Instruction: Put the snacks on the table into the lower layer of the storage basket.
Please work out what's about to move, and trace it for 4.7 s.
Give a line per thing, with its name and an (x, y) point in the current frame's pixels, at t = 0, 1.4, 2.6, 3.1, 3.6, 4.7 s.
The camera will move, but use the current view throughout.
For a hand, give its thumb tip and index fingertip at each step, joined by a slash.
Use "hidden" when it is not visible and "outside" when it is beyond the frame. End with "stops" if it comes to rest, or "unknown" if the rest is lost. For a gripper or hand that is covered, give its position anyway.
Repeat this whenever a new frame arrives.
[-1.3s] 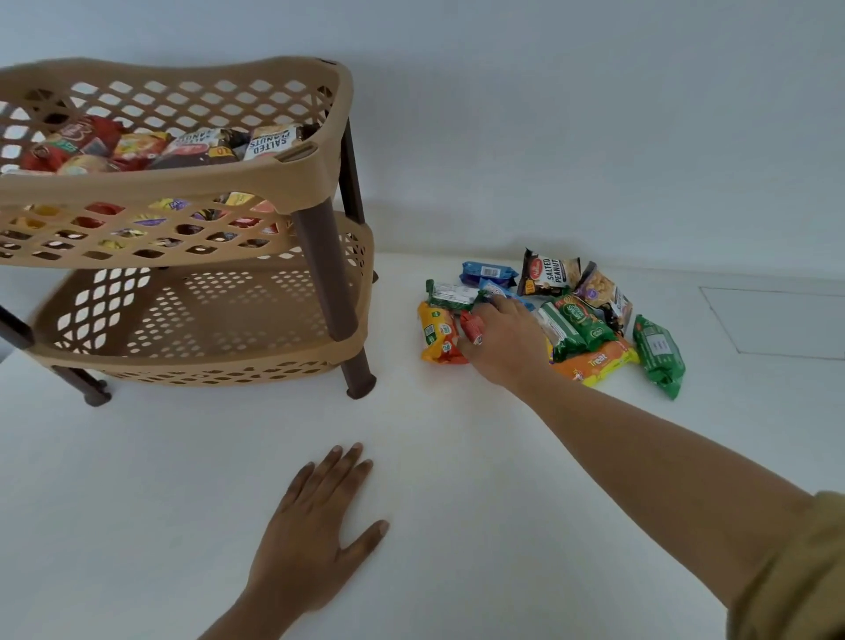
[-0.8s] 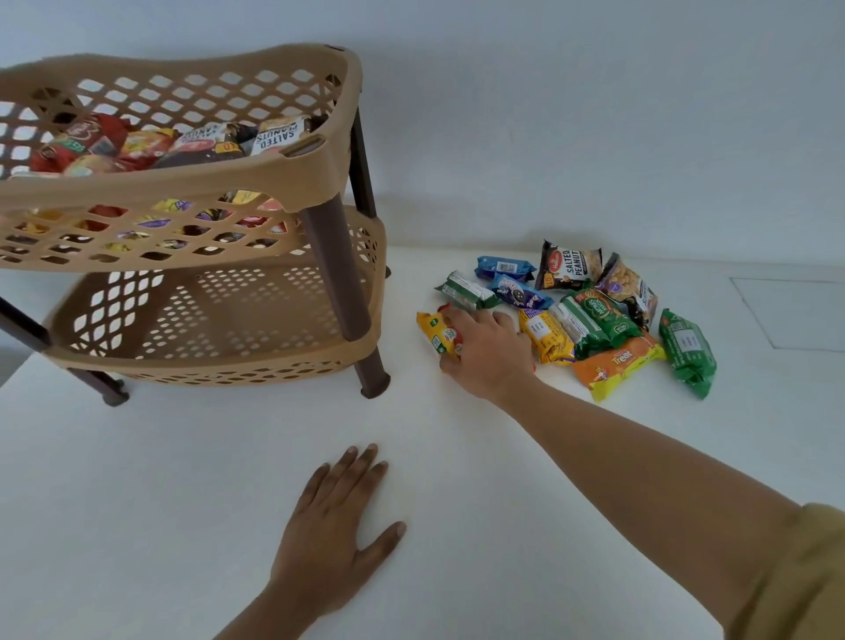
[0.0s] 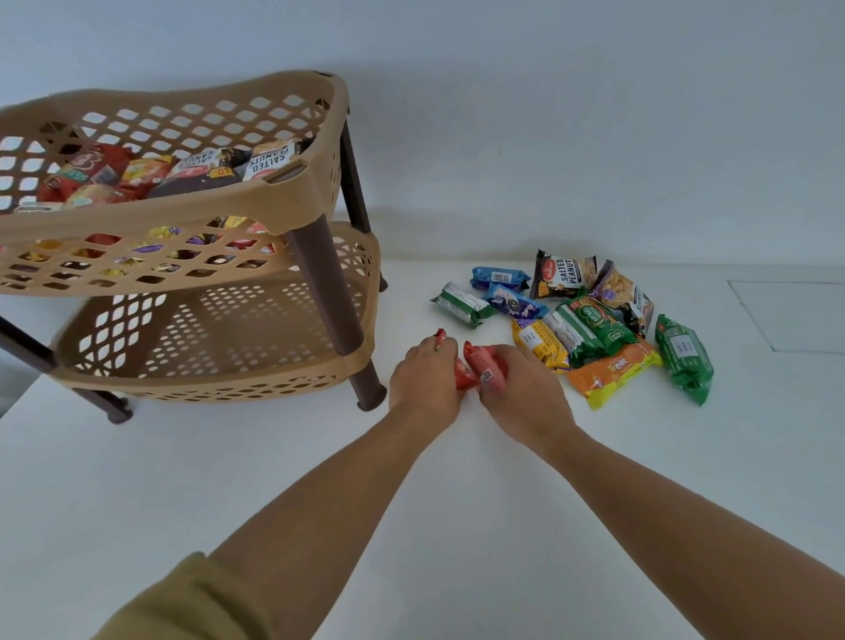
red biscuit packet: (485, 366) (235, 426) (305, 319) (307, 322) (307, 322) (319, 340)
yellow and red snack packet: (457, 368) (178, 360) (316, 294) (326, 296) (336, 298) (339, 293)
left hand: (460, 381)/(451, 349) (173, 393)/(151, 318) (302, 294)/(305, 275) unknown
right hand: (484, 385)/(491, 353) (208, 422)/(254, 408) (299, 334)/(309, 317) (301, 332)/(317, 309) (299, 329)/(319, 301) (213, 421)/(247, 363)

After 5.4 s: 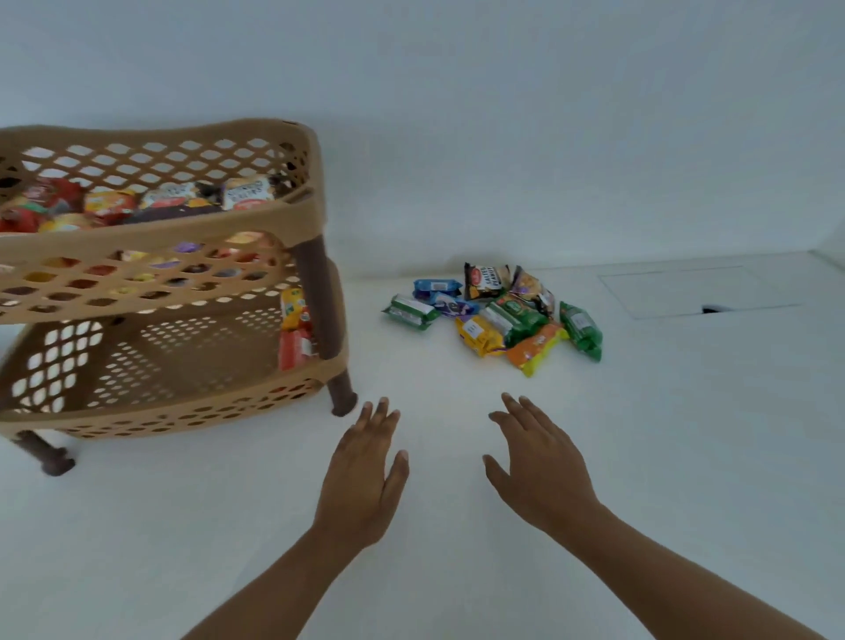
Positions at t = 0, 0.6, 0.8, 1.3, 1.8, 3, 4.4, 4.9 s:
yellow and purple biscuit packet: (478, 334) (478, 334) (478, 334) (483, 351) (450, 351) (160, 360) (226, 371) (228, 373)
orange and yellow biscuit packet: (535, 347) (535, 347) (540, 353) (537, 369) (517, 377) (251, 410) (254, 364) (256, 366)
left hand: (402, 450)/(397, 407) (467, 414)/(434, 381) (484, 367)/(454, 326) (473, 352)/(483, 322) (451, 339)/(453, 340) (120, 331)/(136, 340) (207, 356)/(208, 336) (203, 357)/(196, 339)
right hand: (485, 456)/(490, 413) (565, 371)/(541, 335) (564, 359)/(533, 332) (552, 374)/(527, 356) (517, 389)/(525, 369) (230, 405)/(241, 379) (258, 351)/(262, 350) (253, 349)/(261, 341)

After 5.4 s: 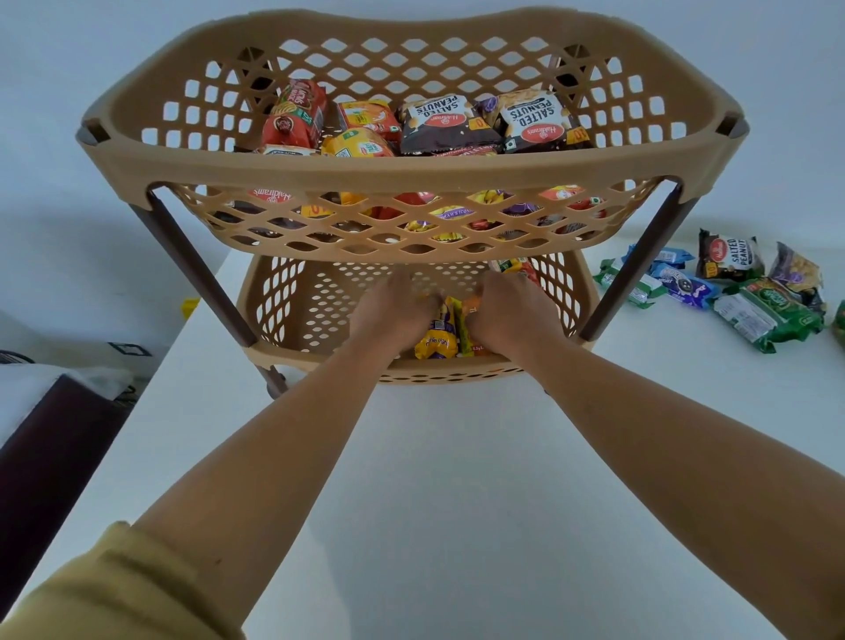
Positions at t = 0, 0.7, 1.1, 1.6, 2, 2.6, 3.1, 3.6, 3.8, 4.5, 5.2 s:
green and white biscuit packet: (634, 284) (634, 284) (634, 284) (634, 284) (634, 284) (645, 292) (715, 376) (619, 476) (530, 469) (379, 285) (420, 270)
green and white biscuit packet: (749, 319) (749, 319) (749, 319) (749, 319) (745, 317) (716, 334) (741, 400) (621, 436) (551, 432) (490, 283) (459, 263)
left hand: (438, 289)/(411, 275) (484, 395)/(466, 364) (624, 468)/(589, 419) (722, 439)/(648, 386) (703, 348)/(654, 309) (664, 302)/(629, 274) (745, 380)/(711, 340) (644, 527)/(630, 425) (560, 519)/(522, 420) (395, 309)/(374, 251) (415, 274)/(403, 250)
right hand: (475, 305)/(481, 290) (552, 433)/(530, 412) (697, 475)/(678, 441) outside/(837, 402) (794, 347)/(793, 313) (747, 349)/(764, 325) (782, 409)/(783, 403) (651, 459)/(652, 443) (565, 459)/(564, 433) (483, 280)/(498, 285) (456, 265)/(470, 244)

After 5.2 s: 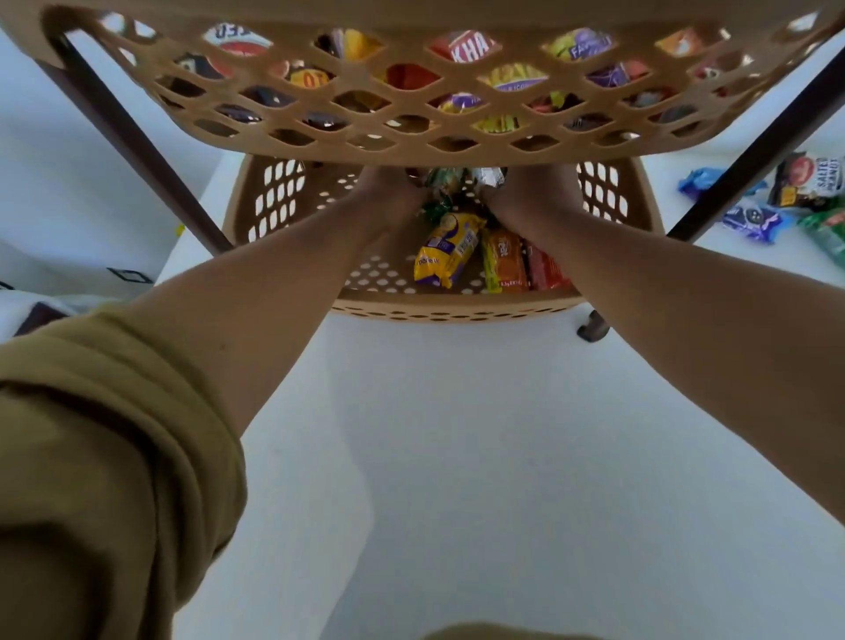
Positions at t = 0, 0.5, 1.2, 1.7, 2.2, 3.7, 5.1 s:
green and white biscuit packet: (442, 189) (447, 200) (438, 195) (427, 202) stops
green and white biscuit packet: (487, 181) (481, 188) (473, 197) (491, 196) stops
purple and blue cookie packet: (750, 219) (750, 219) (750, 219) (750, 219) (750, 219) (757, 221) (708, 329)
left hand: (435, 193)/(421, 163) (452, 241)/(438, 164) (452, 202)/(424, 169) (474, 182)/(448, 174) (564, 346)/(520, 294) (787, 229)/(786, 170) (811, 371)/(773, 335)
right hand: (487, 182)/(504, 156) (486, 186)/(496, 163) (486, 188)/(493, 172) (482, 187)/(485, 144) (623, 361)/(626, 305) outside outside

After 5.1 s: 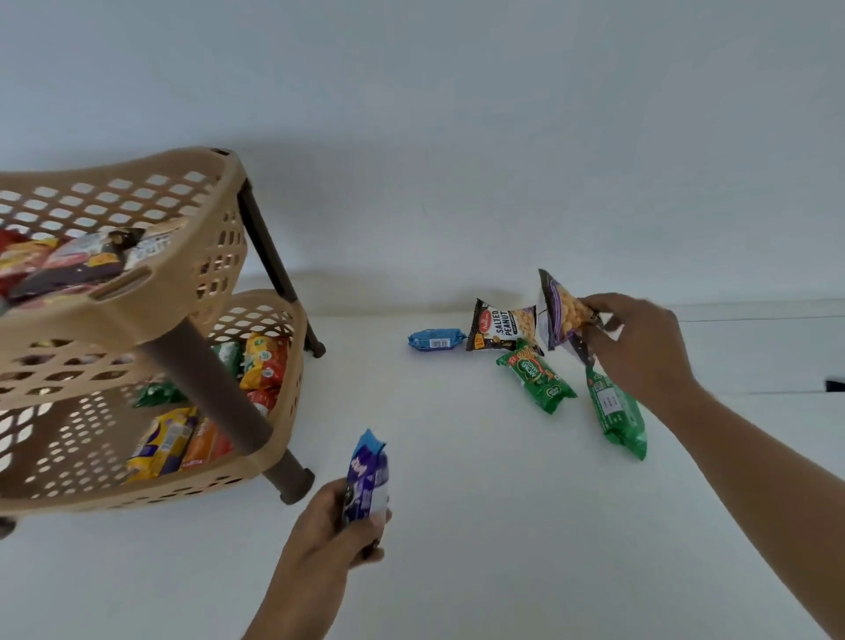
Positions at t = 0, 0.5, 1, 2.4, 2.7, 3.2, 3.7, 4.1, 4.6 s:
purple and blue cookie packet: (366, 483) outside outside hidden hidden hidden hidden hidden (55, 451)
purple and black peanut bag: (564, 317) (416, 585) outside (99, 438) (104, 447) (118, 444) (99, 449) (107, 446) (107, 446)
left hand: (392, 526)/(372, 491) outside outside (13, 447)/(32, 443) (15, 460)/(40, 449) (21, 453)/(49, 433) (11, 438)/(9, 391) outside outside/(73, 542)
right hand: (584, 325)/(574, 305) (455, 588)/(417, 601) outside (55, 455)/(71, 420) (58, 463)/(86, 455) (68, 466)/(90, 432) (42, 434)/(60, 427) outside (157, 622)/(149, 596)

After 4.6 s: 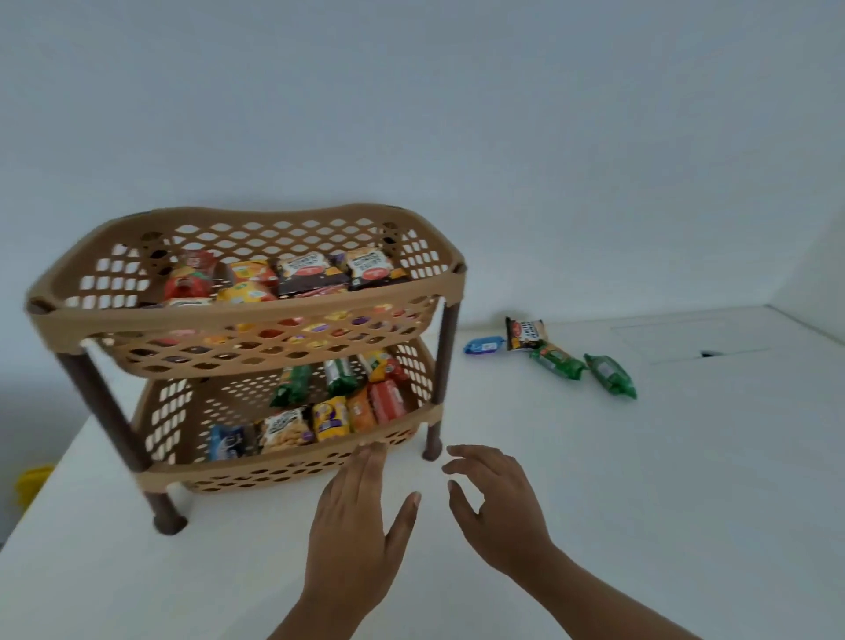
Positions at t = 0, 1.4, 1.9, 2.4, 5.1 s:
green cookie packet with orange print: (558, 360) (538, 373) (532, 406) (484, 492) (264, 402)
green packet with white label: (610, 375) (613, 361) (621, 373) (595, 432) (266, 398)
left hand: (416, 493)/(385, 448) (590, 367)/(546, 344) (592, 403)/(561, 368) (567, 489)/(523, 442) (226, 419)/(232, 397)
right hand: (453, 490)/(443, 475) (608, 371)/(619, 358) (615, 385)/(624, 368) (591, 447)/(592, 422) (277, 395)/(278, 392)

